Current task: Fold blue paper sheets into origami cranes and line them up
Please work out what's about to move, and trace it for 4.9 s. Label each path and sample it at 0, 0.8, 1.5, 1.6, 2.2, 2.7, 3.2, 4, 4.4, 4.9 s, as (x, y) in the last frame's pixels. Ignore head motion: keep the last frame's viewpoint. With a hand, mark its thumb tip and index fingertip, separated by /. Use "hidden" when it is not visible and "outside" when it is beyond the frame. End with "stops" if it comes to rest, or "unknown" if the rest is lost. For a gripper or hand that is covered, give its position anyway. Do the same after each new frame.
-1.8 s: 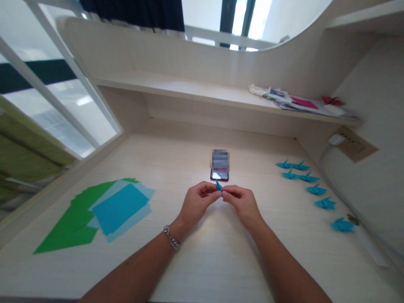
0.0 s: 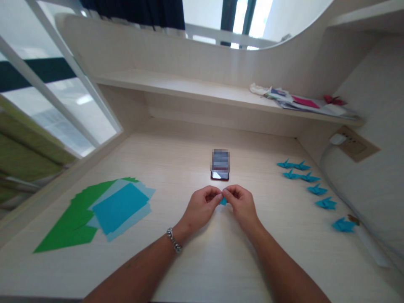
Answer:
blue origami crane: (223, 200) (222, 194) (219, 192) (219, 192) (221, 196) (220, 198) (221, 199) (220, 193) stops
left hand: (223, 196)/(224, 197) (225, 196)/(222, 196) (219, 189)/(220, 193) (219, 190)/(220, 193) (221, 194)/(222, 198) (222, 196)/(222, 198) (222, 196)/(222, 199) (222, 194)/(221, 191) stops

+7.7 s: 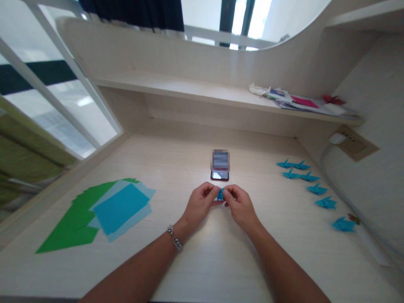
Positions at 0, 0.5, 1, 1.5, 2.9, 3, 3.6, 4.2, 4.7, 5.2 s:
left hand: (220, 189)/(219, 194) (220, 192)/(216, 189) (220, 195)/(222, 190) (219, 194)/(222, 190) (224, 196)/(221, 203) (224, 195)/(221, 204) (219, 190)/(218, 199) stops
right hand: (224, 192)/(222, 195) (227, 191)/(225, 191) (225, 195)/(223, 196) (227, 193)/(223, 188) (222, 195)/(225, 204) (222, 195)/(226, 203) (229, 190)/(230, 197) (225, 194)/(227, 202) (228, 191)/(230, 200) (229, 190)/(231, 200)

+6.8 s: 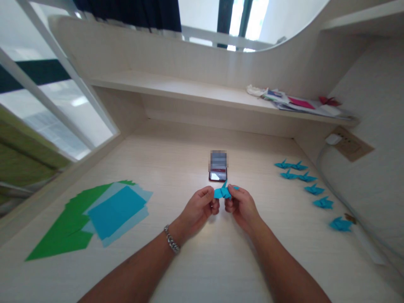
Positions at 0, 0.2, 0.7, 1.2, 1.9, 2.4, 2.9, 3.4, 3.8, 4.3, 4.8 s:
blue origami crane: (223, 192) (223, 193) (223, 191) (224, 192) (222, 183) (223, 184) (242, 175) (290, 185) stops
left hand: (215, 191)/(214, 201) (213, 191)/(212, 202) (215, 191)/(214, 199) (217, 190)/(213, 199) (217, 189)/(215, 197) (217, 190)/(215, 201) (225, 203)/(222, 209) stops
right hand: (228, 185)/(228, 195) (228, 186)/(228, 196) (228, 186)/(227, 195) (236, 181)/(235, 197) (221, 193)/(224, 190) (228, 189)/(229, 192) (247, 178)/(248, 182) (295, 188)/(295, 190) (298, 188)/(297, 189) stops

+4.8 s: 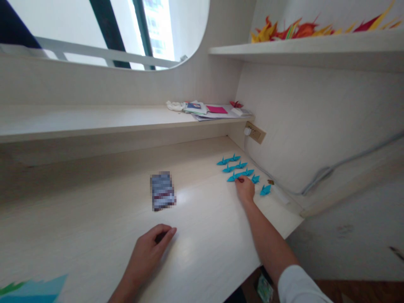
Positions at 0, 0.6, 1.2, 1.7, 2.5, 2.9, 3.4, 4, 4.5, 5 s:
blue square paper sheet: (30, 299) (30, 299) (30, 299) outside outside (162, 273) (170, 250) (166, 252) (169, 247) (159, 236)
left hand: (176, 231)/(175, 236) (175, 230)/(175, 235) (159, 249)/(162, 246) outside outside (144, 272)/(147, 254) (155, 247)/(152, 232) (150, 248)/(153, 241) (164, 247)/(159, 233) (157, 230)/(155, 222)
right hand: (237, 179)/(238, 179) (237, 184)/(237, 183) (209, 212)/(207, 212) (209, 217)/(211, 215) (201, 224)/(203, 220) (172, 249)/(177, 250) (181, 227)/(186, 228) (183, 235)/(178, 230) (183, 241)/(178, 236) (178, 258)/(172, 238)

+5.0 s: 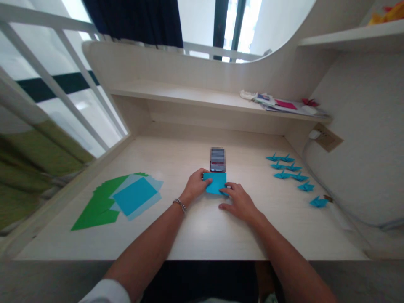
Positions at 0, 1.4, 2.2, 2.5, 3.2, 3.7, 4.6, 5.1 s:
blue square paper sheet: (215, 183) (218, 178) (219, 177) (218, 175) (219, 179) (219, 184) (217, 187) (216, 189)
left hand: (212, 181)/(211, 176) (214, 180)/(215, 174) (213, 180)/(216, 176) (213, 179)/(215, 175) (212, 180)/(214, 177) (215, 184)/(217, 184) (219, 183)/(221, 183) (219, 182)/(221, 183)
right hand: (222, 207)/(220, 191) (226, 179)/(224, 175) (226, 179)/(224, 177) (225, 178)/(223, 176) (225, 180)/(222, 178) (225, 181)/(223, 177) (223, 181)/(220, 178) (221, 182)/(219, 179)

